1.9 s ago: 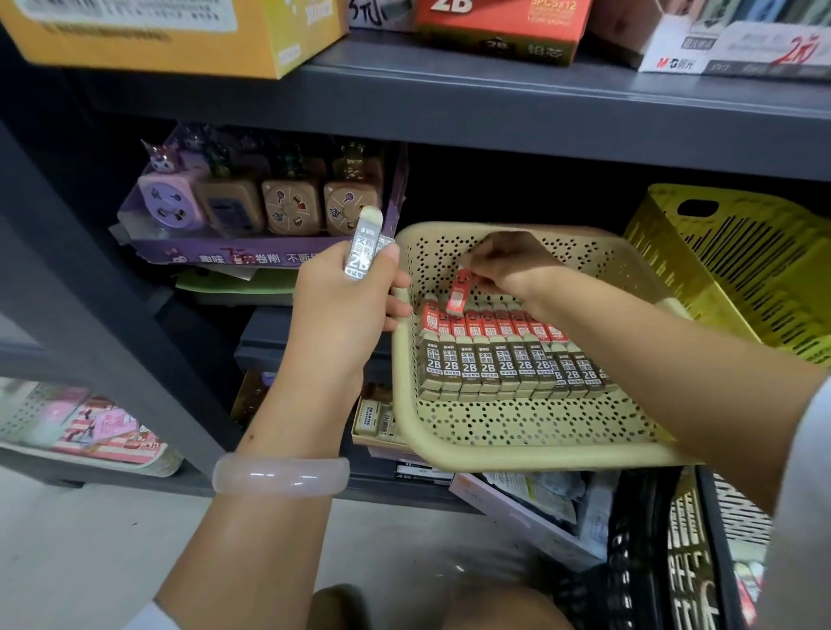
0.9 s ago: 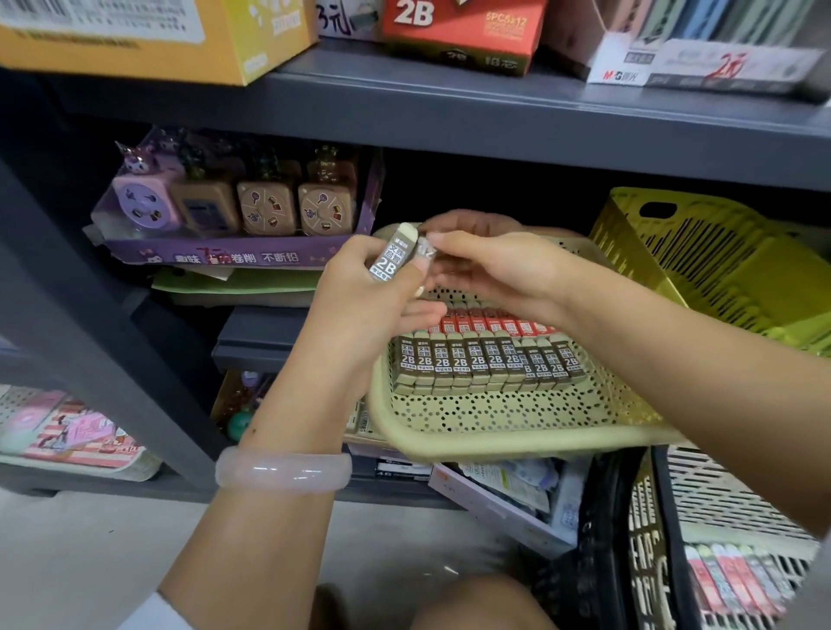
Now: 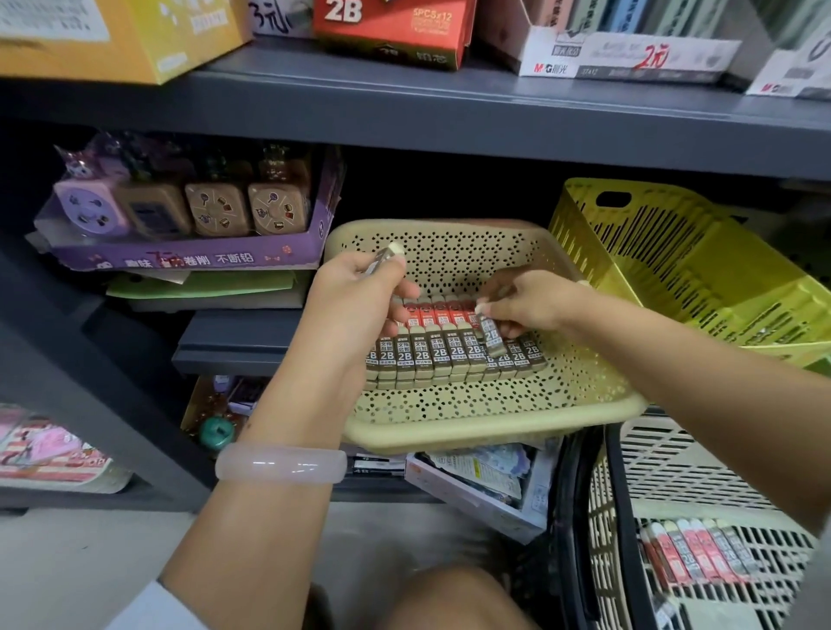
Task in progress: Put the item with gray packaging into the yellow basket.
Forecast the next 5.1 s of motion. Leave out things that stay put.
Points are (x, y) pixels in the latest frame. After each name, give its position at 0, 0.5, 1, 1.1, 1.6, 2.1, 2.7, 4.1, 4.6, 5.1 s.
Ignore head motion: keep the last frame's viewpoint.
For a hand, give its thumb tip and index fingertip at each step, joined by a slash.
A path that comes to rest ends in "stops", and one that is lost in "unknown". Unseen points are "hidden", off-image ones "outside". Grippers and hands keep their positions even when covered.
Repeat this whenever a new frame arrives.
gray 2B eraser: (382, 260) (414, 272) (489, 301) (507, 327) hidden hidden (505, 344) stops
bunch of red and gray erasers: (688, 551) (688, 551) (688, 551) (688, 551) (688, 551) (688, 551) (707, 581) (655, 535) (665, 530) (724, 489)
left hand: (396, 254)/(400, 263) (418, 269)/(421, 264) (423, 270)/(423, 255) (424, 272)/(429, 260) (425, 271)/(439, 269) (466, 295)/(498, 289) (718, 562)/(694, 554) (668, 530)/(641, 542) (689, 517)/(648, 519) (778, 470)/(794, 479)
right hand: (477, 310)/(487, 318) (477, 293)/(478, 299) (487, 267)/(481, 279) (489, 299)/(495, 307) (491, 367)/(469, 309) (499, 345)/(475, 302) (715, 570)/(692, 558) (681, 542)/(675, 527) (690, 510)/(672, 497) (789, 464)/(736, 421)

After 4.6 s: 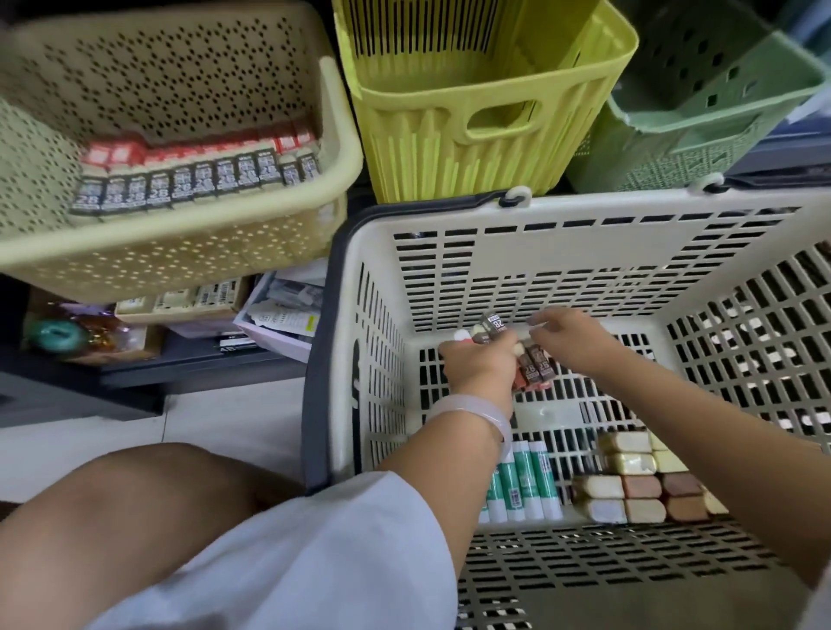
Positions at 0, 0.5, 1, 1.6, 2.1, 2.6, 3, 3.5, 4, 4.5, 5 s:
bunch of red and gray erasers: (509, 348) (423, 267) (37, 123) (48, 97) (57, 101) (34, 119) outside outside outside outside outside
gray 2B eraser: hidden (415, 209) outside (276, 153) (287, 160) (225, 150) (225, 150) hidden hidden hidden hidden
red eraser: hidden hidden (35, 93) (52, 83) (58, 84) (67, 75) (144, 113) (161, 148) hidden hidden hidden
red eraser: hidden hidden hidden hidden hidden hidden (177, 196) (177, 196) (173, 193) (212, 147) hidden
gray 2B eraser: hidden hidden hidden hidden hidden (21, 136) outside outside outside outside outside
left hand: (516, 329)/(487, 340) (451, 224)/(470, 231) (34, 86)/(50, 91) (44, 75)/(31, 64) (47, 77)/(44, 75) (22, 58)/(6, 70) outside outside outside outside outside
right hand: (528, 324)/(519, 318) (431, 204)/(391, 169) outside (275, 141)/(290, 139) (289, 141)/(299, 144) (55, 39)/(44, 39) (136, 76)/(112, 81) (133, 119)/(150, 130) (93, 174)/(106, 161) (152, 112)/(160, 117) outside

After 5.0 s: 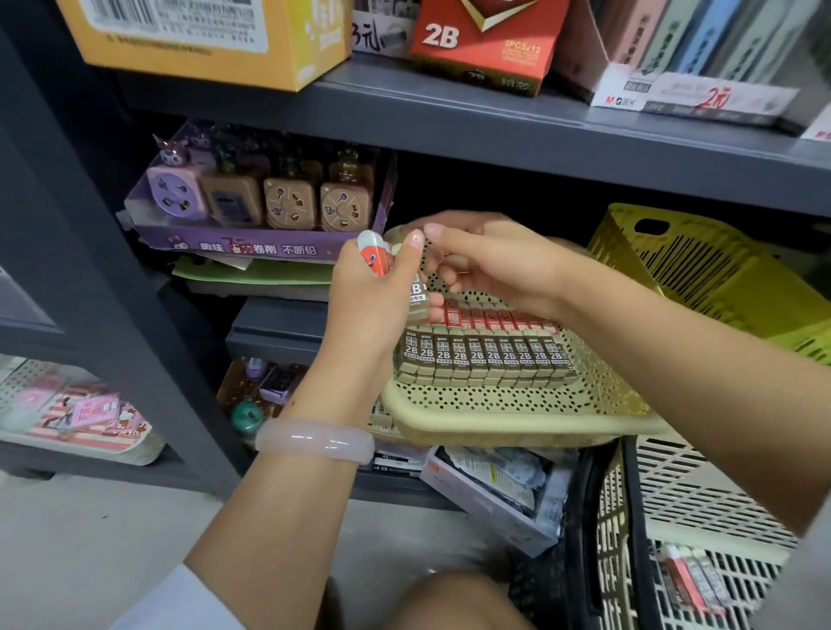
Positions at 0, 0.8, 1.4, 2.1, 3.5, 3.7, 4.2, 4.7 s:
bunch of red and gray erasers: (393, 270) (435, 276) (431, 276) (364, 256) hidden hidden hidden hidden
gray 2B eraser: (417, 291) (561, 325) (565, 349) hidden hidden hidden hidden hidden
gray 2B eraser: hidden (455, 288) (451, 287) (419, 325) (416, 340) stops
red eraser: hidden hidden hidden (358, 260) (468, 311) (469, 317) hidden hidden
red eraser: hidden hidden hidden (382, 247) (394, 249) (412, 251) (480, 276) (482, 314)
left hand: (414, 229)/(404, 247) (447, 264)/(445, 258) (442, 277)/(438, 253) (387, 244)/(395, 259) (405, 253)/(417, 253) (412, 261)/(419, 233) (451, 260)/(450, 251) (450, 261)/(462, 253)
right hand: (420, 236)/(399, 238) (548, 299)/(549, 293) (555, 316)/(550, 315) (424, 308)/(419, 309) (462, 296)/(461, 299) (471, 279)/(462, 275) (481, 247)/(477, 250) (475, 293)/(473, 292)

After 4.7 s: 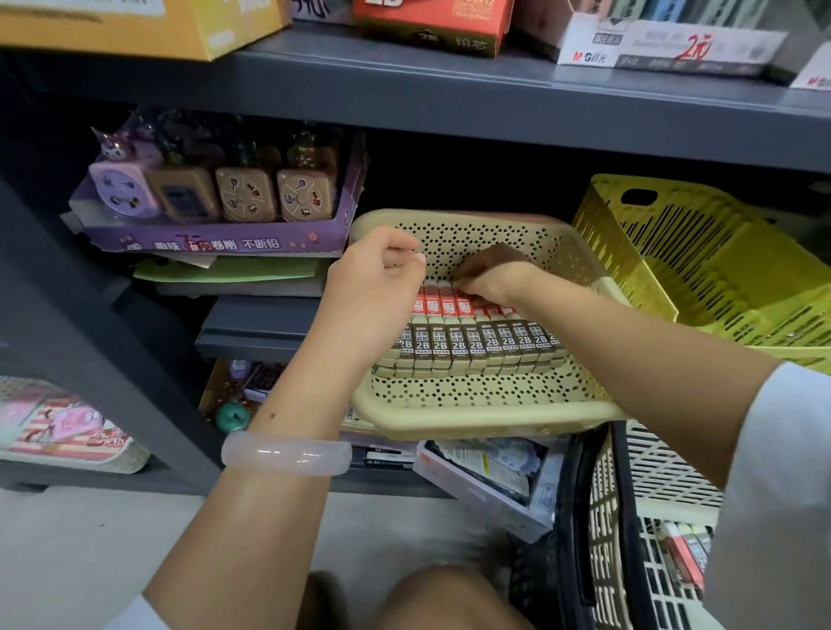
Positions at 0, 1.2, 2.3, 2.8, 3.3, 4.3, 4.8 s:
bunch of red and gray erasers: (686, 552) (683, 551) (744, 438) (460, 289) (346, 254) (351, 255) (354, 258)
gray 2B eraser: hidden hidden outside (546, 304) (408, 333) stops
gray 2B eraser: hidden hidden hidden hidden hidden (430, 315) (420, 332)
red eraser: hidden hidden (708, 406) (490, 290) (369, 272) (382, 281) (384, 282)
gray 2B eraser: hidden hidden hidden (423, 272) (309, 237) (318, 243) (324, 244)
left hand: (417, 245)/(429, 236) (763, 536)/(752, 537) (743, 388)/(781, 429) (485, 263)/(503, 283) (369, 230)/(378, 246) (378, 256)/(374, 248) (382, 260)/(373, 240)
right hand: (455, 278)/(454, 278) (669, 538)/(687, 507) (769, 428)/(732, 390) (517, 259)/(520, 265) (403, 308)/(406, 309) (426, 289)/(429, 294) (418, 242)/(414, 261)

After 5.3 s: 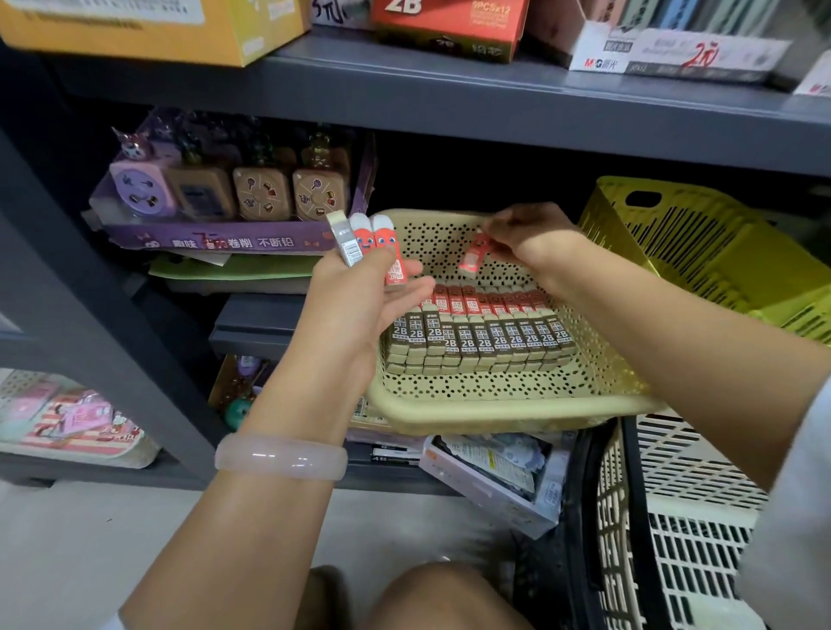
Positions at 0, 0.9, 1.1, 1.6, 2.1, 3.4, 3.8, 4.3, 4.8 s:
bunch of red and gray erasers: (366, 243) (379, 246) (379, 240) (390, 244) (392, 243) hidden hidden hidden hidden
red eraser: (475, 253) (486, 301) hidden hidden hidden hidden hidden hidden hidden
red eraser: (387, 247) (407, 250) (475, 236) (487, 299) hidden hidden hidden hidden hidden
red eraser: (362, 235) (385, 239) (398, 240) (409, 250) (415, 240) hidden hidden hidden hidden
gray 2B eraser: (345, 239) (358, 241) (361, 239) (369, 237) (378, 245) (420, 249) (453, 320) (450, 328) (450, 328)
left hand: (392, 247)/(395, 243) (405, 246)/(412, 245) (405, 235)/(412, 243) (415, 226)/(421, 245) (419, 239)/(426, 249) (414, 246)/(407, 245) (402, 250)/(414, 238) (432, 261)/(447, 248) (771, 518)/(803, 528)
right hand: (483, 220)/(478, 223) (405, 228)/(402, 222) (478, 207)/(473, 207) (490, 277)/(483, 275) (411, 226)/(409, 231) (420, 216)/(415, 215) (450, 295)/(450, 299) (490, 278)/(483, 283) (724, 493)/(700, 502)

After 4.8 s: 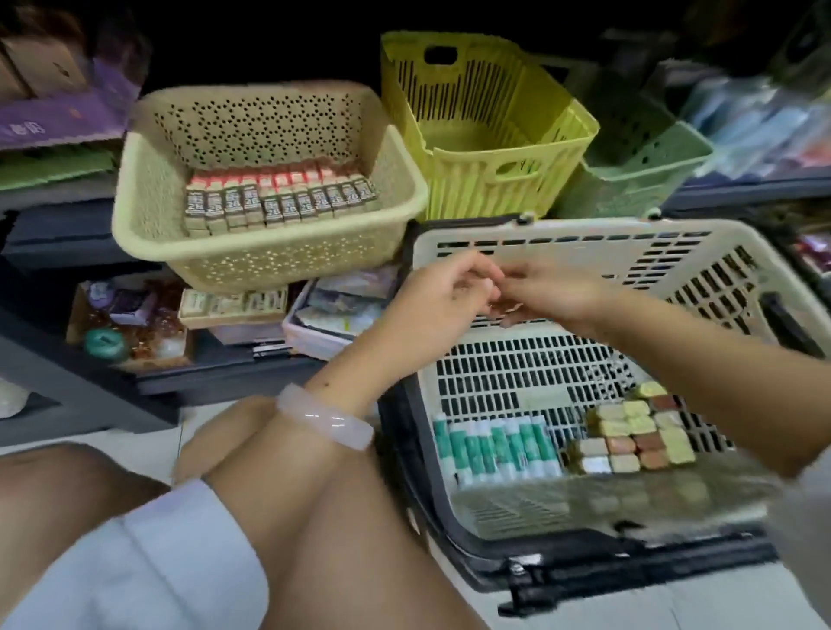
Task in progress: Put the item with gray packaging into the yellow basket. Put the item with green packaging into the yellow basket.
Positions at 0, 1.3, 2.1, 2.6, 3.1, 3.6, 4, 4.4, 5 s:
bunch of green glue sticks: (509, 449) (536, 422) (306, 236) (176, 124) (259, 65) (410, 65) (433, 46) (421, 58) (388, 64)
green glue stick: hidden hidden (355, 273) (241, 186) (297, 74) (510, 62) (534, 111) (449, 115) (437, 137)
left hand: (481, 280)/(501, 281) (499, 310)/(506, 314) (345, 191)/(381, 186) (218, 109)/(242, 91) (284, 67)/(283, 51) (396, 62)/(393, 57) (404, 46)/(409, 37) (401, 60)/(406, 67) (364, 60)/(369, 60)
right hand: (478, 283)/(469, 297) (499, 396)/(505, 391) (314, 143)/(307, 181) (258, 133)/(216, 105) (293, 141)/(284, 73) (484, 78)/(490, 74) (505, 120)/(511, 137) (431, 121)/(437, 110) (409, 93)/(404, 81)

